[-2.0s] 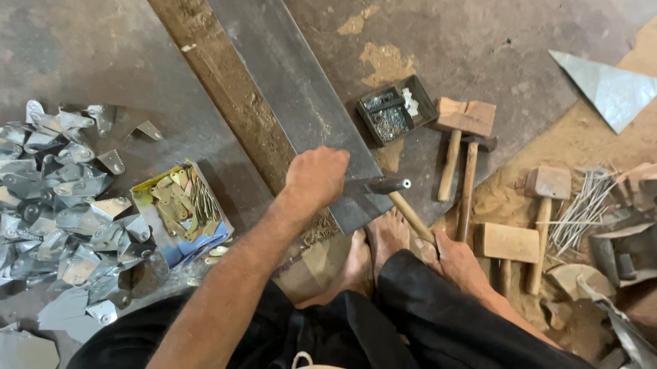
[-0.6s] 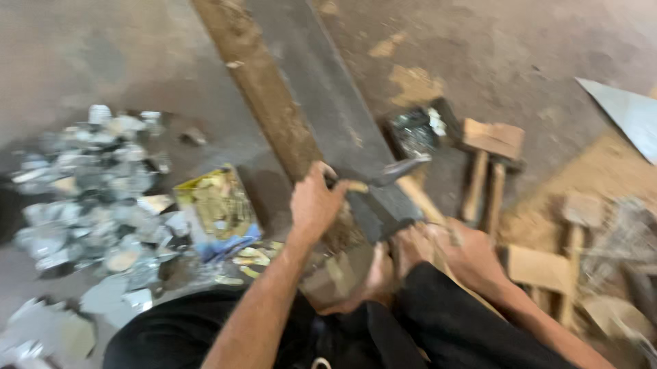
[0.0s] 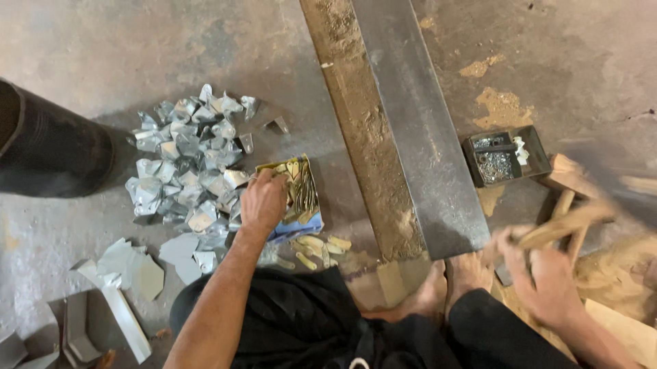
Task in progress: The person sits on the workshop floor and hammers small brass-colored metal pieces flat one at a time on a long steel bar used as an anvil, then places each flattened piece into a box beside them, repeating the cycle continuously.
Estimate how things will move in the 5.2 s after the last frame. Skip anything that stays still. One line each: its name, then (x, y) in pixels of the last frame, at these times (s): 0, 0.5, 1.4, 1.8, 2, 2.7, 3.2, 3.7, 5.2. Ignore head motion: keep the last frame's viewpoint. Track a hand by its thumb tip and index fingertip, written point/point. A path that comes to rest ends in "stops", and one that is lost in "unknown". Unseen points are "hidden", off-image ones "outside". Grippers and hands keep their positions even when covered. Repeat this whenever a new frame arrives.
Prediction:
steel-headed hammer with wooden handle: (585, 215) (472, 249) (490, 223) (483, 216) (599, 264) (490, 248) (509, 221) (626, 257) (506, 265)
left hand: (286, 184)/(289, 174) (285, 173)/(284, 176) (423, 191)/(413, 185) (423, 192)/(414, 186) (422, 191)/(413, 187) (431, 190)/(426, 181) (423, 193)/(408, 193) (423, 192)/(408, 193) (371, 189)/(374, 179)
right hand: (509, 241)/(505, 237) (498, 305)/(502, 292) (509, 261)/(518, 262) (504, 263)/(516, 269) (538, 271)/(540, 270) (512, 295)/(520, 300) (525, 284)/(530, 269) (557, 284)/(563, 262) (521, 309)/(526, 308)

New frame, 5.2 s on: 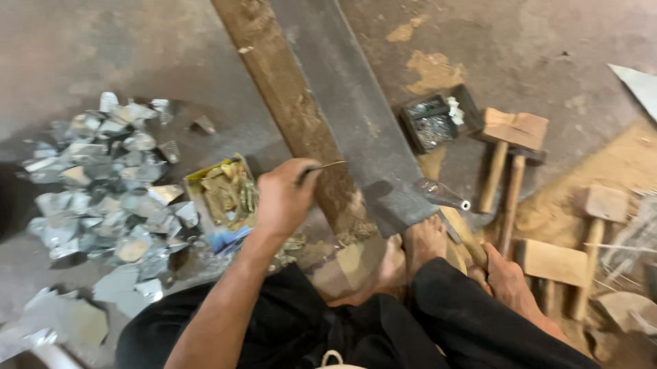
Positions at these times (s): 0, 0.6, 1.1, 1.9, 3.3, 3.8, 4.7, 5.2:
steel-headed hammer with wooden handle: (457, 222) (454, 204) (422, 188) (439, 226) (612, 243) (432, 213) (436, 214) (494, 196)
small curved brass strip: (328, 165) (373, 170) (372, 168) hidden (373, 172) hidden hidden hidden
left hand: (312, 177)/(314, 167) (348, 182)/(362, 167) (347, 181)/(363, 166) (378, 165)/(379, 162) (367, 169)/(354, 172) (284, 241)/(273, 227) (197, 191)/(194, 183) (362, 177)/(360, 171)
right hand: (475, 260)/(479, 257) (455, 227)/(459, 227) (453, 220)/(461, 208) (461, 269)/(469, 258) (539, 239)/(537, 240) (449, 253)/(459, 239) (453, 253)/(462, 239) (496, 233)/(495, 234)

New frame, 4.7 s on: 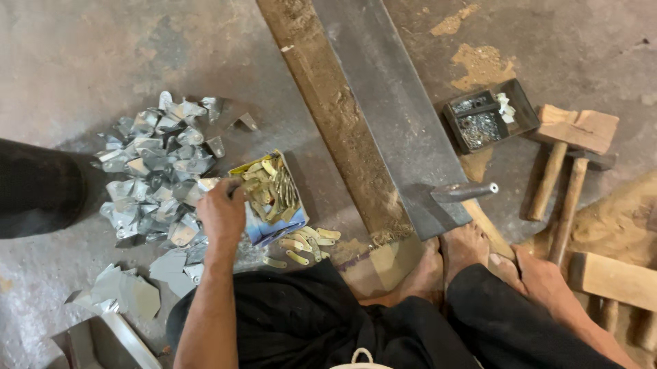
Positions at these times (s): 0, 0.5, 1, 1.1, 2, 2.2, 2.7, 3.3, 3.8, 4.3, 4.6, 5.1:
steel-headed hammer with wooden handle: (479, 217) (549, 200) (567, 236) (462, 202) (485, 224) (517, 209) (579, 184) outside (475, 193) (466, 193) (525, 190) (597, 195)
small curved brass strip: hidden (413, 179) (413, 179) (412, 178) (420, 177) (421, 177) (421, 176) (362, 220) hidden hidden hidden hidden
small curved brass strip: hidden hidden hidden hidden hidden hidden hidden hidden hidden (319, 176) (411, 169) (410, 169)
left hand: (241, 184)/(239, 176) (401, 176)/(399, 170) (400, 175)/(395, 171) (400, 174)/(395, 168) (423, 177)/(425, 165) (410, 173)/(401, 170) (411, 172)/(402, 170) (350, 217)/(340, 202) (259, 194)/(253, 188) (311, 181)/(310, 171) (401, 165)/(396, 159) (398, 166)/(390, 163)
right hand: (498, 260)/(508, 245) (550, 241)/(549, 243) (524, 247)/(531, 241) (508, 245)/(517, 239) (505, 265)/(518, 262) (540, 253)/(542, 260) (559, 242)/(557, 239) (465, 222)/(468, 206) (504, 252)/(519, 240) (492, 246)/(501, 241) (542, 248)/(543, 243) (574, 242)/(566, 240)

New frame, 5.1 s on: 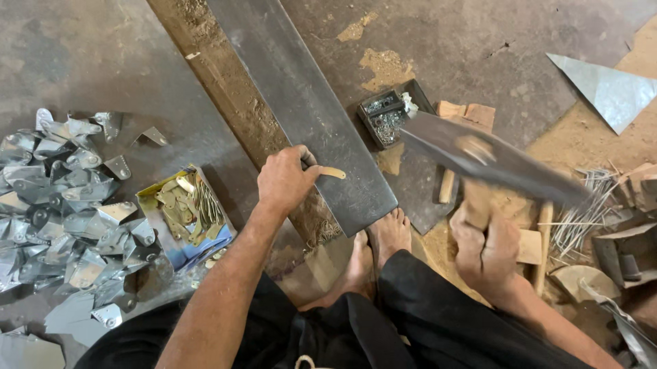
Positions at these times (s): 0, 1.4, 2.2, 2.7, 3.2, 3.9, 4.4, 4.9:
steel-headed hammer with wooden handle: (477, 178) (421, 187) (405, 186) (403, 189) (500, 162) (402, 212) (466, 186) (495, 199)
small curved brass strip: (331, 171) (337, 176) (338, 176) (328, 188) hidden hidden hidden hidden
small curved brass strip: hidden hidden hidden hidden hidden (209, 181) (332, 167) (332, 166)
left hand: (319, 169)/(312, 167) (327, 172)/(312, 170) (328, 172)/(314, 176) (313, 180)/(299, 170) (190, 206)/(183, 191) (207, 191)/(201, 179) (312, 186)/(324, 169) (311, 191)/(324, 170)
right hand: (465, 221)/(461, 220) (448, 232)/(456, 234) (423, 224)/(426, 219) (423, 233)/(429, 216) (455, 203)/(450, 203) (428, 254)/(432, 232) (428, 218)/(435, 215) (430, 211)/(427, 213)

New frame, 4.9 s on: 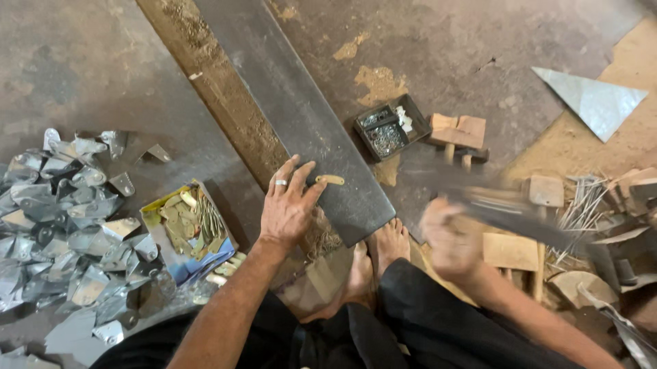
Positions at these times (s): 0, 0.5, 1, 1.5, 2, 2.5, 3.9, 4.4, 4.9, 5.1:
steel-headed hammer with wooden handle: (488, 208) (394, 198) (400, 227) (498, 204) (553, 223) (446, 210) (460, 217) (392, 202) (371, 210) (400, 209)
left hand: (310, 204)/(323, 183) (309, 198)/(323, 182) (337, 184)/(335, 176) (327, 181)/(318, 180) (327, 179)/(319, 178) (328, 179)/(319, 177) (168, 240)/(174, 232) (168, 239)/(177, 225) (181, 244)/(165, 229) (163, 236)/(152, 233)
right hand: (426, 221)/(424, 223) (412, 219)/(413, 218) (416, 259)/(430, 257) (470, 236)/(456, 233) (484, 218)/(471, 221) (413, 219)/(418, 218) (455, 208)/(447, 192) (429, 239)/(435, 238) (407, 245)/(416, 241) (421, 241)/(422, 233)

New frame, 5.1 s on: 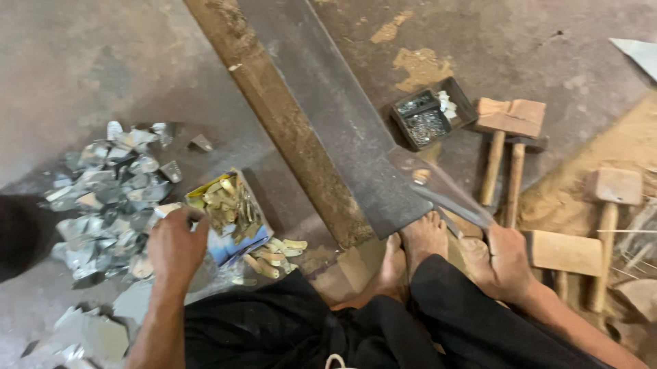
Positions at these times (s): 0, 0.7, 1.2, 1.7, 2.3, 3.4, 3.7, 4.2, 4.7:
steel-headed hammer with wooden handle: (441, 200) (475, 184) (574, 181) (533, 225) (445, 200) (554, 178) (433, 191) (439, 195) (437, 200)
small curved brass strip: hidden (369, 176) (368, 175) (367, 176) (369, 170) (366, 166) (354, 188) hidden hidden
left hand: (210, 219)/(200, 216) (358, 172)/(348, 170) (358, 171)/(347, 170) (357, 171)/(348, 169) (367, 155)/(367, 146) (358, 158)/(344, 160) (341, 177)/(325, 166) (227, 197)/(223, 190) (225, 212)/(220, 205)
right hand: (463, 235)/(465, 226) (497, 237)/(498, 243) (501, 224)/(504, 243) (504, 242)/(483, 239) (475, 243)/(477, 240) (505, 224)/(498, 229) (451, 239)/(447, 215) (460, 239)/(465, 229) (458, 241)/(465, 234)

